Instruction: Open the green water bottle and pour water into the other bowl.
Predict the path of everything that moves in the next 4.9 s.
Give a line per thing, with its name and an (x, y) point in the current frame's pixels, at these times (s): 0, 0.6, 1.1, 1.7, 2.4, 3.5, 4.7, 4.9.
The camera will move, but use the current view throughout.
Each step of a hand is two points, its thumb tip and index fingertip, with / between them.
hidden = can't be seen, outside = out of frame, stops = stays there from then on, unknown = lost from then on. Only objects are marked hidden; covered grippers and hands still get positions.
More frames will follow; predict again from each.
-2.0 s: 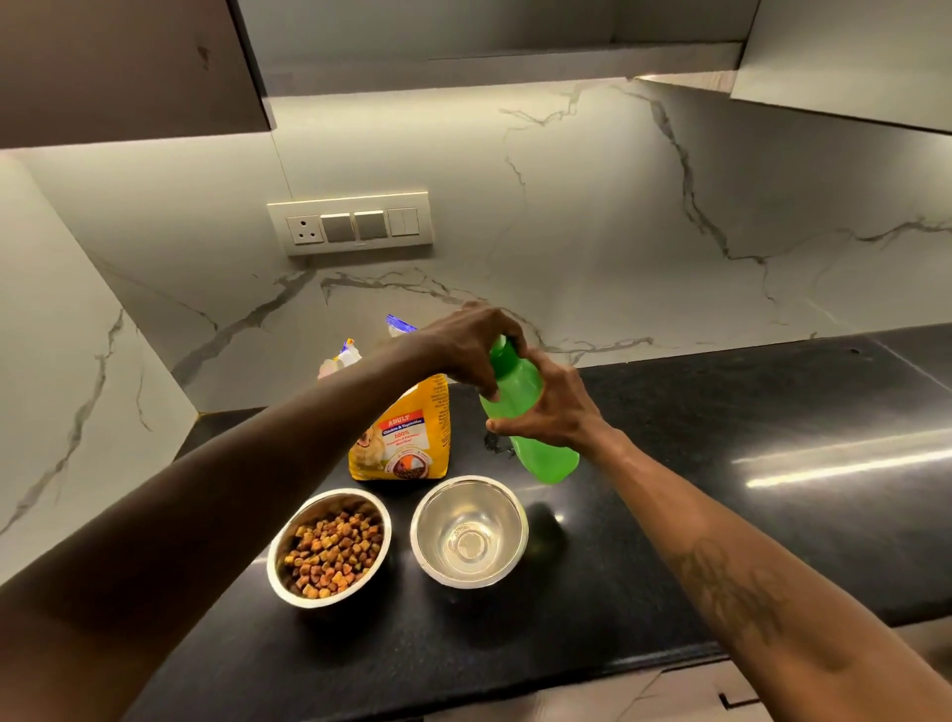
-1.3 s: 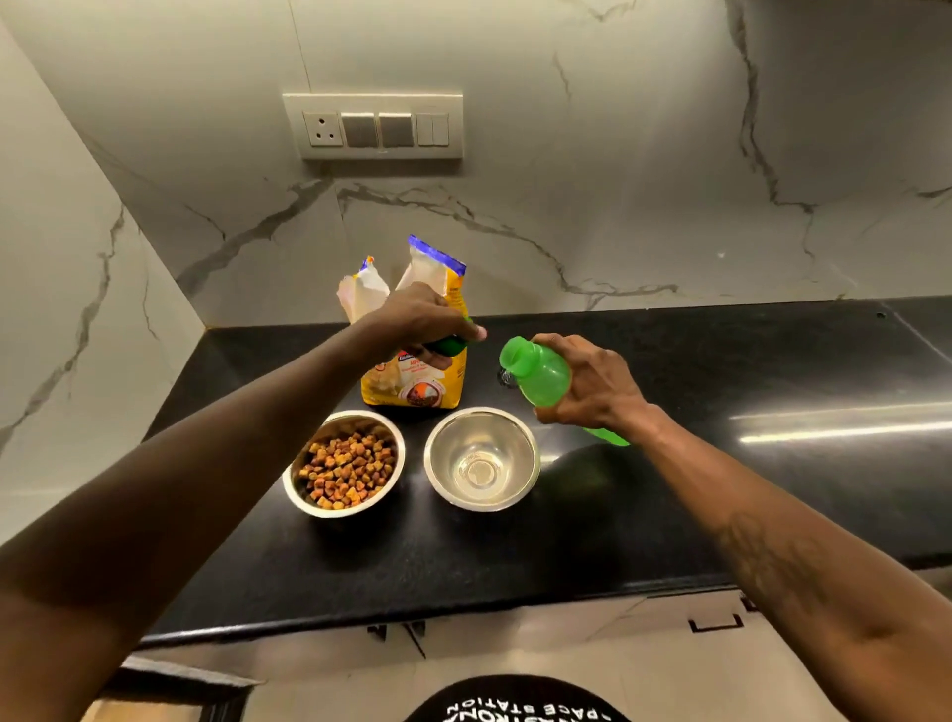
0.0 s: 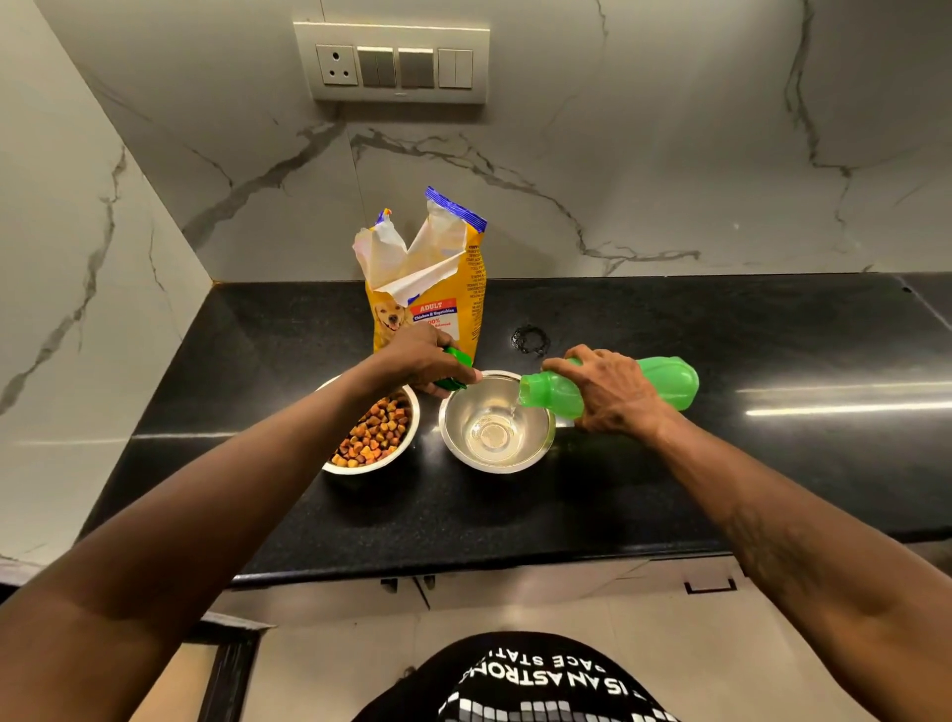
green plastic water bottle: (613, 387) (615, 386) (619, 380) (620, 374) (620, 369) (620, 362) stops
right hand: (565, 425)/(545, 359) (574, 427)/(548, 360) (587, 420)/(550, 358) (590, 416)/(552, 354) (590, 411)/(551, 351) (594, 402)/(553, 347) stops

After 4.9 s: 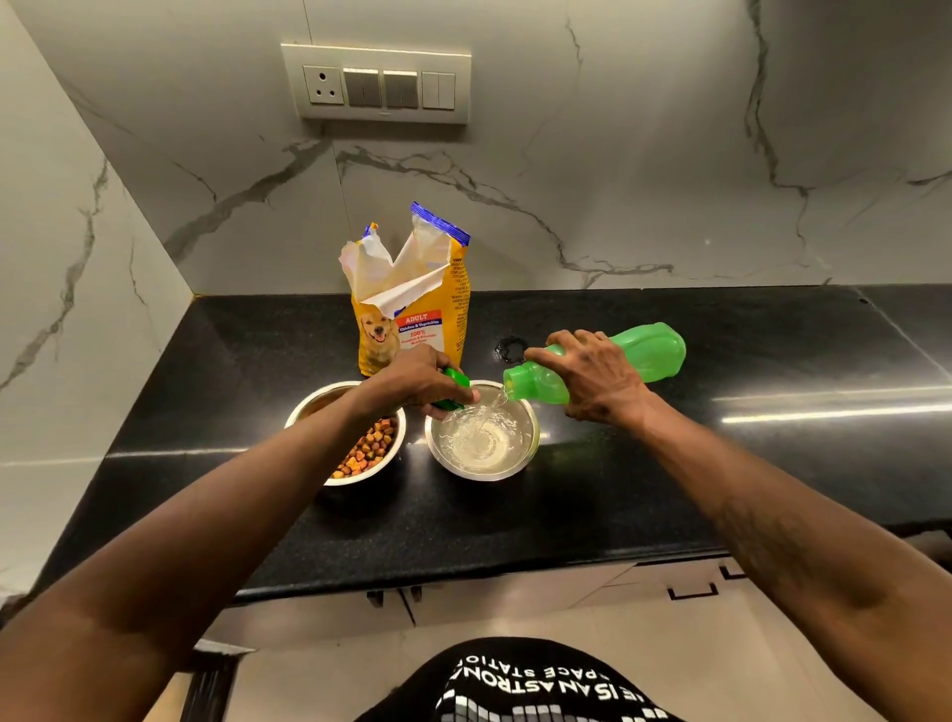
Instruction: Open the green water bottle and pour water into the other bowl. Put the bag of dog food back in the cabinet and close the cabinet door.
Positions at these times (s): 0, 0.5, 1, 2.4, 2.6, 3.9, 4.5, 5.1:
green plastic water bottle: (598, 365) (595, 365) (567, 365) (569, 340) (572, 329) (545, 294) (519, 300) (525, 301)
green bottle cap: (454, 386) (453, 383) (497, 314) (565, 255) (549, 258) (544, 225) (532, 241) (536, 242)
left hand: (476, 399)/(462, 382) (477, 390)/(459, 378) (522, 318)/(502, 313) (576, 291)/(585, 281) (587, 249)/(534, 260) (573, 247)/(547, 228) (524, 290)/(509, 258) (449, 316)/(441, 306)
right hand: (573, 404)/(533, 354) (566, 402)/(530, 347) (533, 383)/(543, 303) (536, 333)/(563, 257) (539, 324)/(565, 244) (523, 294)/(539, 227) (509, 294)/(523, 250) (522, 320)/(533, 287)

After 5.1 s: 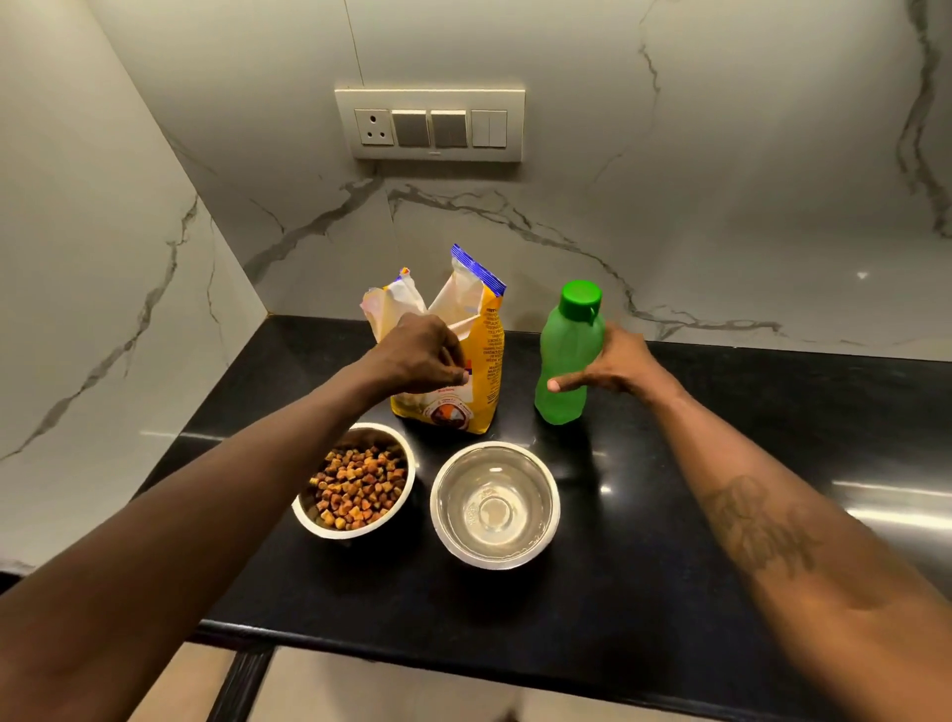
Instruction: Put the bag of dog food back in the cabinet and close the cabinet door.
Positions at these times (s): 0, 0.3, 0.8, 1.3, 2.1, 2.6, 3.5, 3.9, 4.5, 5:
yellow dog food bag: (443, 350) (443, 350) (443, 354) (445, 352) (420, 319) (440, 269) outside outside outside outside
left hand: (463, 376)/(459, 364) (380, 397)/(367, 395) (397, 327)/(373, 337) (386, 352)/(389, 330) (364, 272)/(355, 302) (354, 205)/(345, 206) outside unknown
right hand: (552, 386)/(577, 345) (517, 419)/(545, 413) (481, 324)/(486, 324) (504, 312)/(489, 343) (469, 285)/(469, 315) (520, 204)/(504, 234) outside unknown

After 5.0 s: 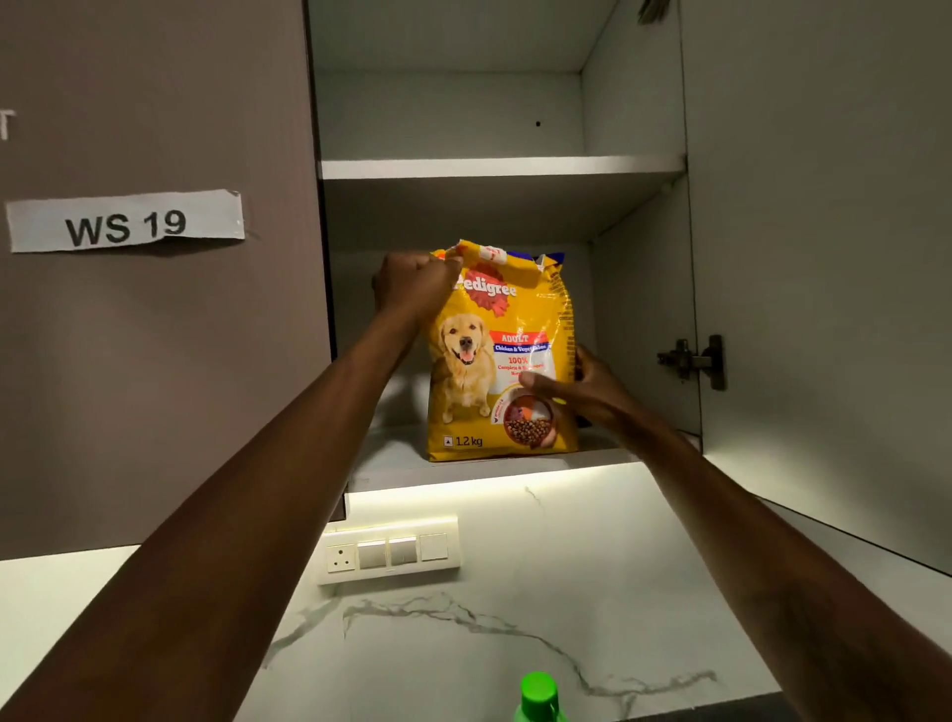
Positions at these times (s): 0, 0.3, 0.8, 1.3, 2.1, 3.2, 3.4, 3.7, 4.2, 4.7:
brown cabinet door with instruction sheet: (826, 253) (826, 253) (826, 253) (826, 253) (826, 253) (812, 172) (795, 177) (791, 181) (740, 159) (650, 198)
left hand: (456, 260)/(448, 285) (451, 247)/(451, 273) (451, 363)/(423, 370) (472, 417)/(420, 384) (502, 511)/(438, 437) unknown
right hand: (526, 378)/(537, 351) (526, 435)/(545, 361) (521, 434)/(528, 370) (528, 440)/(560, 370) (577, 506)/(617, 417) unknown

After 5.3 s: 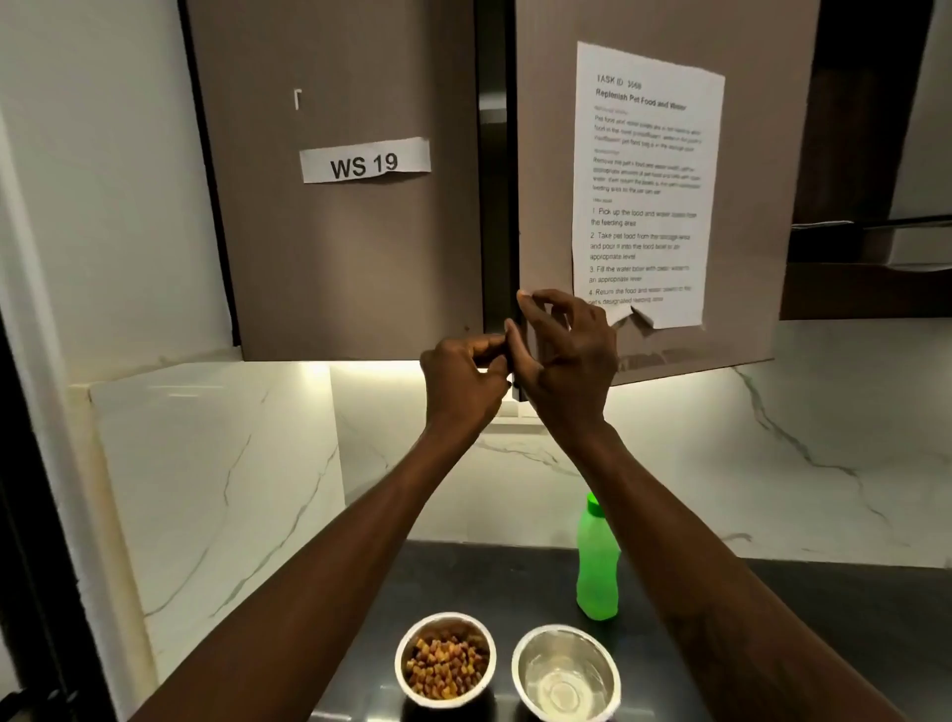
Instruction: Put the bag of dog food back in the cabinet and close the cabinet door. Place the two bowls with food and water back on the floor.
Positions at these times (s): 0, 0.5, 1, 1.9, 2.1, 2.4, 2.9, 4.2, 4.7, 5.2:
brown cabinet door with instruction sheet: (654, 179) (641, 193) (631, 195) (609, 216) (608, 269) (608, 269) hidden hidden hidden hidden
steel bowl of kibble: (445, 661) (445, 661) (445, 661) (445, 661) (445, 661) (445, 661) (445, 661) (420, 673) outside outside
steel water bowl: (565, 677) (565, 677) (565, 677) (565, 677) (565, 677) (565, 677) (565, 677) (541, 682) (450, 701) outside
left hand: (510, 352)/(507, 333) (477, 338)/(483, 335) (482, 330)/(482, 294) (485, 351)/(486, 322) (469, 402)/(469, 384) (453, 498)/(454, 481) (427, 608)/(411, 592) (380, 707)/(385, 685) outside outside
right hand: (517, 324)/(529, 295) (490, 315)/(493, 294) (492, 324)/(500, 297) (499, 344)/(497, 314) (503, 390)/(494, 367) (511, 481)/(503, 459) (551, 582)/(545, 572) (578, 649)/(583, 657) (479, 659)/(484, 667) outside

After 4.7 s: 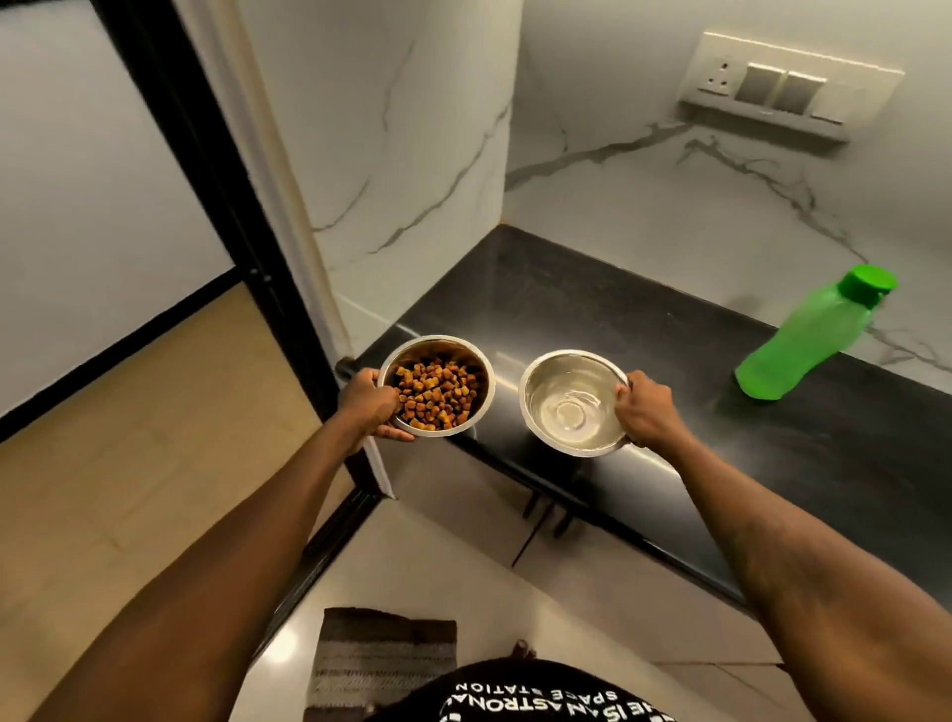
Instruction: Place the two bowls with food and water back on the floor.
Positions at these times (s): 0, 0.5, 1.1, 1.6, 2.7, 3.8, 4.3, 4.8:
steel bowl of kibble: (436, 387) (19, 530) outside outside outside (31, 502) (44, 505) (31, 498)
steel water bowl: (576, 403) (344, 434) (125, 437) (10, 380) outside (93, 468) (103, 473) (86, 470)
left hand: (390, 408)/(393, 383) (172, 498)/(174, 468) outside outside outside (57, 531)/(37, 539) (74, 531)/(54, 541) (57, 525)/(25, 530)
right hand: (623, 387)/(623, 394) (427, 395)/(431, 403) (209, 389)/(226, 389) (93, 350)/(101, 351) outside (131, 451)/(137, 452) (136, 458)/(143, 459) (116, 465)/(122, 458)

